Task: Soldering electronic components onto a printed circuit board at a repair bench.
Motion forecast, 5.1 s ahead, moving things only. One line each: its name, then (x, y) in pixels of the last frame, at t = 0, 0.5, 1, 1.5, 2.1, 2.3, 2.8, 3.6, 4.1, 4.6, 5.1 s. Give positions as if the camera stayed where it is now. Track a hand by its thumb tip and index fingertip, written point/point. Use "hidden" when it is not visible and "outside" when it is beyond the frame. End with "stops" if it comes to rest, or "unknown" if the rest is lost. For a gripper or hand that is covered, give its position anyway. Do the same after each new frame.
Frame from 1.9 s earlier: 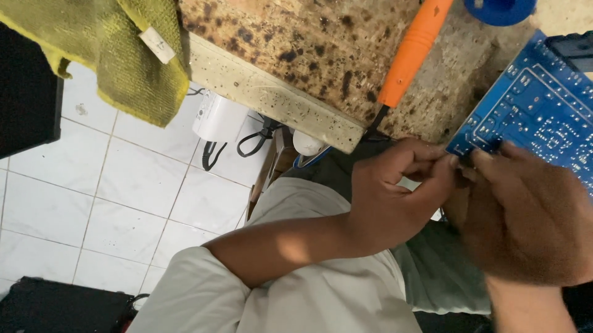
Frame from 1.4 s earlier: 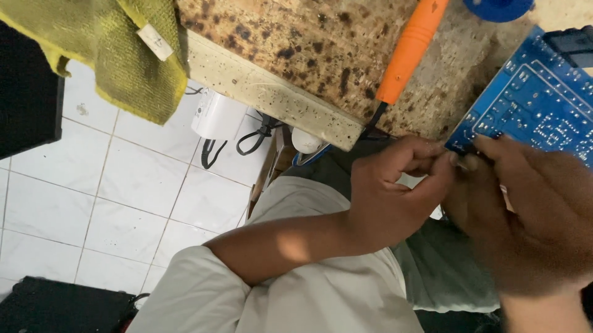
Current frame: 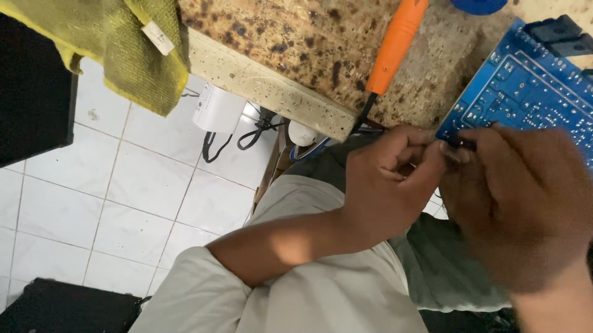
black power transistor: (463, 143) (462, 139) (469, 139) (466, 134) (485, 145) stops
black power transistor: hidden hidden hidden hidden hidden hidden hidden outside (579, 332) (531, 330) (490, 291)
left hand: (438, 145)/(438, 151) (442, 143)/(442, 154) (449, 145)/(444, 164) (447, 143)/(445, 155) (436, 151)/(433, 157) (456, 165)/(446, 172) (465, 198)/(459, 215) outside outside outside/(541, 331) (493, 311)/(479, 289)
right hand: (457, 150)/(463, 144) (462, 140)/(470, 138) (481, 143)/(472, 132) (476, 139)/(480, 139) (480, 175)/(507, 142) outside/(573, 295) outside outside outside/(573, 320) outside/(537, 321) outside/(545, 253)

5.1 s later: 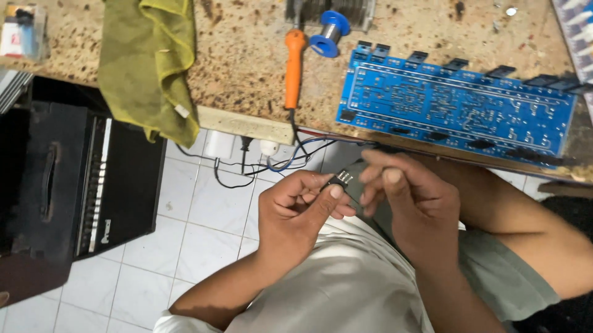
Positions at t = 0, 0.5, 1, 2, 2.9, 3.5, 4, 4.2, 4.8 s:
orange-handled soldering iron: (295, 43) (294, 45) (303, 71) (333, 213) (337, 213) (335, 212) (337, 211) (337, 210) (355, 209)
black power transistor: (336, 182) (259, 184) (228, 174) (236, 163) (238, 159) (237, 157) (239, 157) (239, 156) (242, 152)
left hand: (337, 191)/(336, 186) (260, 195)/(256, 187) (236, 178)/(231, 167) (241, 166)/(240, 158) (241, 163)/(242, 154) (241, 161)/(240, 151) (244, 162)/(241, 155) (245, 161)/(242, 155) (240, 168)/(229, 141)
right hand: (390, 173)/(368, 155) (269, 95)/(280, 80) (296, 111)/(302, 81) (342, 232)/(353, 215) (346, 233)/(357, 216) (347, 231)/(351, 217) (348, 229)/(356, 214) (349, 228)/(355, 214) (361, 228)/(374, 213)

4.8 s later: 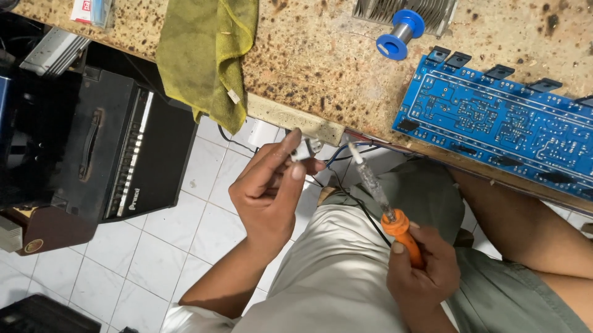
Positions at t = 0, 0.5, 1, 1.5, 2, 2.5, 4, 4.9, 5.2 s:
orange-handled soldering iron: (394, 222) (379, 224) (379, 224) (388, 220) (380, 220) stops
left hand: (300, 167)/(292, 137) (304, 163)/(294, 146) (305, 162)/(296, 154) (309, 159)/(293, 125) (305, 151)/(318, 165) (310, 156)/(310, 139) (308, 155)/(311, 144) (305, 151)/(313, 148) (307, 152)/(314, 150)
right hand: (400, 243)/(417, 230) (388, 246)/(398, 233) (389, 245)/(399, 232) (396, 242)/(412, 228) (389, 241)/(401, 227) (388, 240)/(399, 228) stops

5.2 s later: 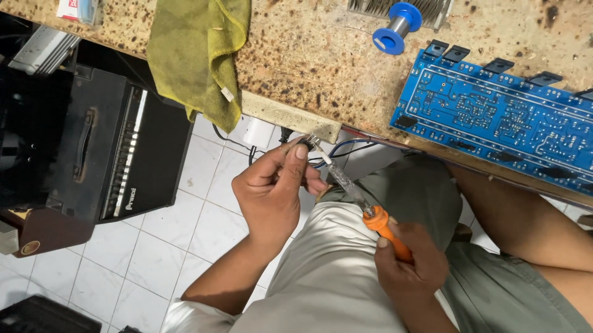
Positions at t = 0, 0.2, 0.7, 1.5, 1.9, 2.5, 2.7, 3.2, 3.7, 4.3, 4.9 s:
orange-handled soldering iron: (374, 217) (375, 217) (383, 208) (360, 37) (360, 31) (358, 39) stops
black power transistor: (305, 143) (305, 143) (302, 145) (286, 166) (302, 168) (392, 203) (420, 213) (440, 217) (457, 209) (458, 135) (434, 123)
left hand: (303, 151)/(310, 149) (302, 151)/(310, 147) (297, 150)/(310, 161) (276, 157)/(287, 161) (291, 159)/(298, 158) (384, 200)/(379, 198) (414, 211)/(409, 207) (436, 207)/(434, 210) (446, 196)/(443, 205) (404, 145)/(410, 132) (411, 136)/(415, 143)
right hand: (387, 239)/(394, 227) (386, 238)/(393, 228) (392, 230)/(397, 220) (344, 99)/(350, 45) (320, 91)/(348, 39) (393, 214)/(399, 197) (410, 224)/(426, 210) (425, 226)/(441, 216) (448, 217)/(447, 206) (458, 136)/(455, 127) (437, 123)/(431, 118)

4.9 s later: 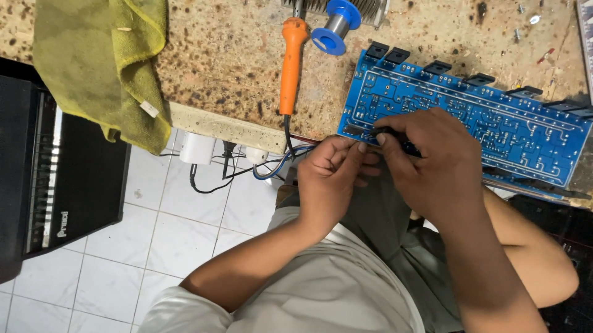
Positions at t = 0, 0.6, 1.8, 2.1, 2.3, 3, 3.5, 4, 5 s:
black power transistor: (382, 132) (377, 128) (392, 170) (396, 181) (415, 147) (373, 125) stops
left hand: (361, 145)/(365, 152) (360, 145)/(363, 151) (374, 186)/(366, 183) (373, 191)/(365, 186) (361, 168)/(358, 157) (360, 147)/(361, 148) (361, 148)/(366, 153) (361, 148)/(367, 157) (365, 150)/(364, 161)
right hand: (385, 133)/(379, 127) (382, 129)/(373, 120) (397, 172)/(394, 152) (390, 187)/(395, 164) (414, 153)/(430, 118) (378, 129)/(367, 112) (383, 132)/(366, 125) (384, 123)/(383, 132) (390, 127)/(412, 146)

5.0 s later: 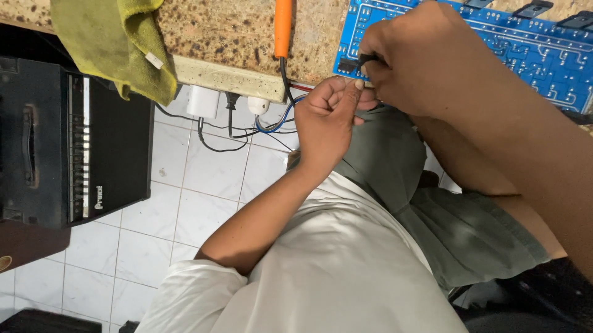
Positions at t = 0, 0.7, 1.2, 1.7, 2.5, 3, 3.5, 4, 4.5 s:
black power transistor: (368, 59) (368, 56) (367, 61) (369, 59) (373, 59) (368, 74) (381, 58) (373, 61) (372, 65)
left hand: (360, 81)/(361, 95) (357, 82)/(361, 94) (359, 81)/(364, 96) (358, 81)/(362, 96) (359, 82)/(362, 90) (359, 93)/(359, 92) (352, 93)/(355, 87) (359, 82)/(361, 86) (358, 80)/(364, 85)
right hand: (387, 58)/(408, 72) (383, 57)/(403, 72) (380, 60)/(406, 81) (375, 60)/(402, 83) (380, 64)/(374, 58) (374, 82)/(366, 71) (382, 59)/(381, 62) (373, 67)/(376, 58) (377, 72)/(376, 67)

